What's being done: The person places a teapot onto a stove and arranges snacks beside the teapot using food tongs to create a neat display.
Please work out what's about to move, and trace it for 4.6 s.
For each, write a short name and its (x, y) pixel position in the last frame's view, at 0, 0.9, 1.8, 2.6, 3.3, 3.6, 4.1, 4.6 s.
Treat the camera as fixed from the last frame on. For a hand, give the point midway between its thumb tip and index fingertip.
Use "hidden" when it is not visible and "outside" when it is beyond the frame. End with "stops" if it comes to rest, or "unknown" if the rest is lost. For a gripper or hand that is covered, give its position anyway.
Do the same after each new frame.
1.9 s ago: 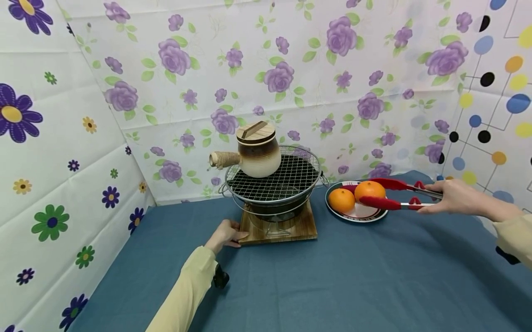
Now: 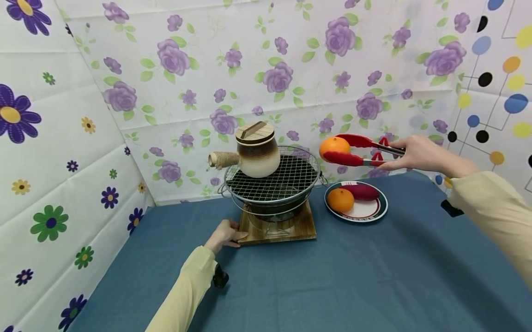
red and steel food tongs: (377, 153) (347, 150) (331, 150) (326, 151) (326, 152) (328, 152) (334, 152) (353, 149)
orange: (335, 149) (310, 146) (297, 147) (293, 149) stops
right hand: (378, 157) (349, 161) (333, 161) (326, 162) (326, 163) (328, 163) (335, 163) (354, 161)

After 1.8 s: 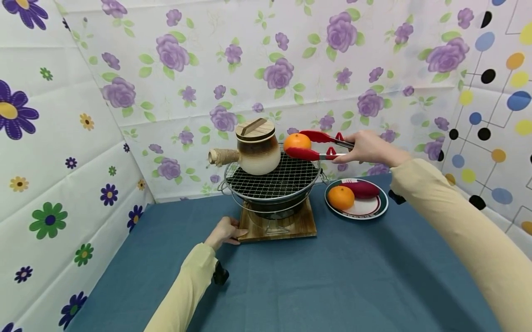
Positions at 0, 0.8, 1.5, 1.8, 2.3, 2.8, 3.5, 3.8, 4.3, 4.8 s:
red and steel food tongs: (332, 148) (327, 148) (327, 150) (328, 150) (335, 150) (354, 147) (384, 153) (390, 159) (393, 173) (387, 187)
right hand: (334, 159) (327, 160) (327, 160) (329, 161) (336, 161) (355, 159) (382, 164) (390, 164) (392, 181) (388, 191)

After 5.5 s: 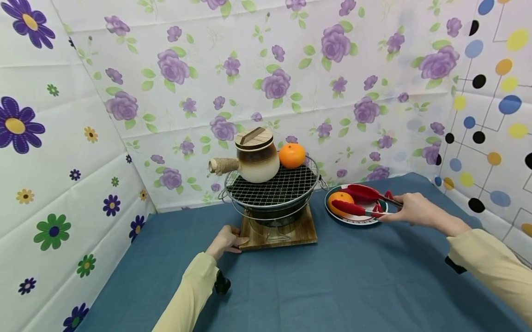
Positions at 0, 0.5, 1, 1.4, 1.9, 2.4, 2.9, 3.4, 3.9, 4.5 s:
red and steel food tongs: (379, 205) (377, 207) (375, 208) (374, 208) (374, 208) (374, 207) (377, 201) (383, 191) (387, 180) (384, 168)
orange: (341, 204) (341, 204) (341, 204) (340, 203) (341, 202) (340, 201) (343, 195) (346, 185) (348, 173) (342, 160)
right hand: (379, 208) (377, 209) (375, 210) (373, 211) (372, 212) (373, 209) (378, 204) (384, 195) (388, 185) (385, 172)

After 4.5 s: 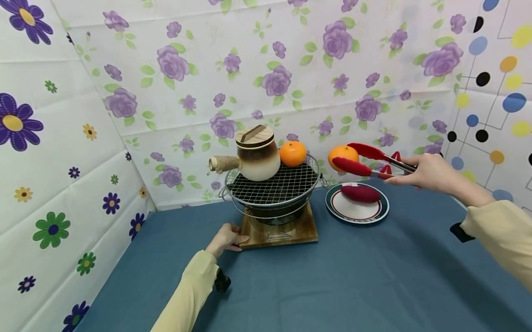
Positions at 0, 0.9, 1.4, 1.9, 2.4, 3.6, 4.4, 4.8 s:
red and steel food tongs: (386, 167) (367, 160) (356, 163) (351, 165) (349, 166) (349, 165) (357, 157) (367, 155)
orange: (343, 159) (322, 156) (312, 160) (307, 166) stops
right hand: (387, 171) (368, 163) (357, 168) (351, 175) (350, 174) (351, 177) (357, 161) (368, 158)

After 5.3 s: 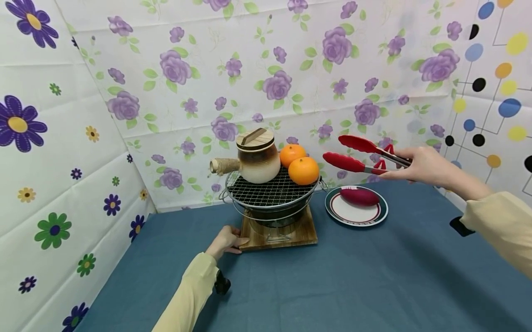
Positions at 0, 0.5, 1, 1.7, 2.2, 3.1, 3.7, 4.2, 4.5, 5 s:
red and steel food tongs: (381, 160) (390, 172) (394, 181) (393, 193) (390, 196) (388, 199) (388, 201) (388, 199) (389, 198) (392, 193)
purple sweet potato: (359, 196) (359, 196) (359, 196) (359, 196) (359, 196) (359, 196) (363, 195) (362, 192) (363, 190) (363, 185)
right hand: (380, 165) (391, 176) (394, 190) (392, 198) (389, 201) (387, 205) (387, 204) (387, 202) (388, 200) (390, 197)

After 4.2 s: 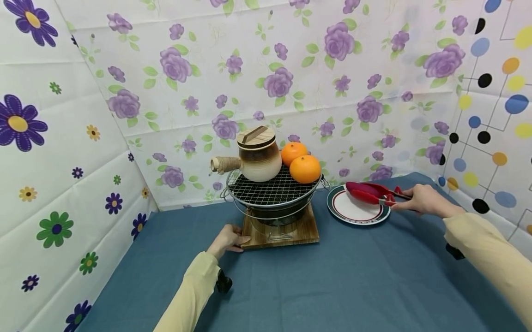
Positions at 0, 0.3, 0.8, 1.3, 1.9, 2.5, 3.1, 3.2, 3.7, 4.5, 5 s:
red and steel food tongs: (391, 197) (392, 196) (395, 192) (396, 184) (398, 175) (398, 166) (392, 159) (389, 160) (377, 161) (334, 171) (317, 179)
purple sweet potato: (364, 191) (365, 189) (366, 184) (364, 174) (361, 165) (355, 156) (343, 150) (339, 150) (324, 155) (286, 172) (276, 182)
right hand: (390, 200) (391, 199) (393, 196) (395, 188) (397, 178) (397, 169) (391, 163) (388, 163) (375, 165) (333, 175) (318, 181)

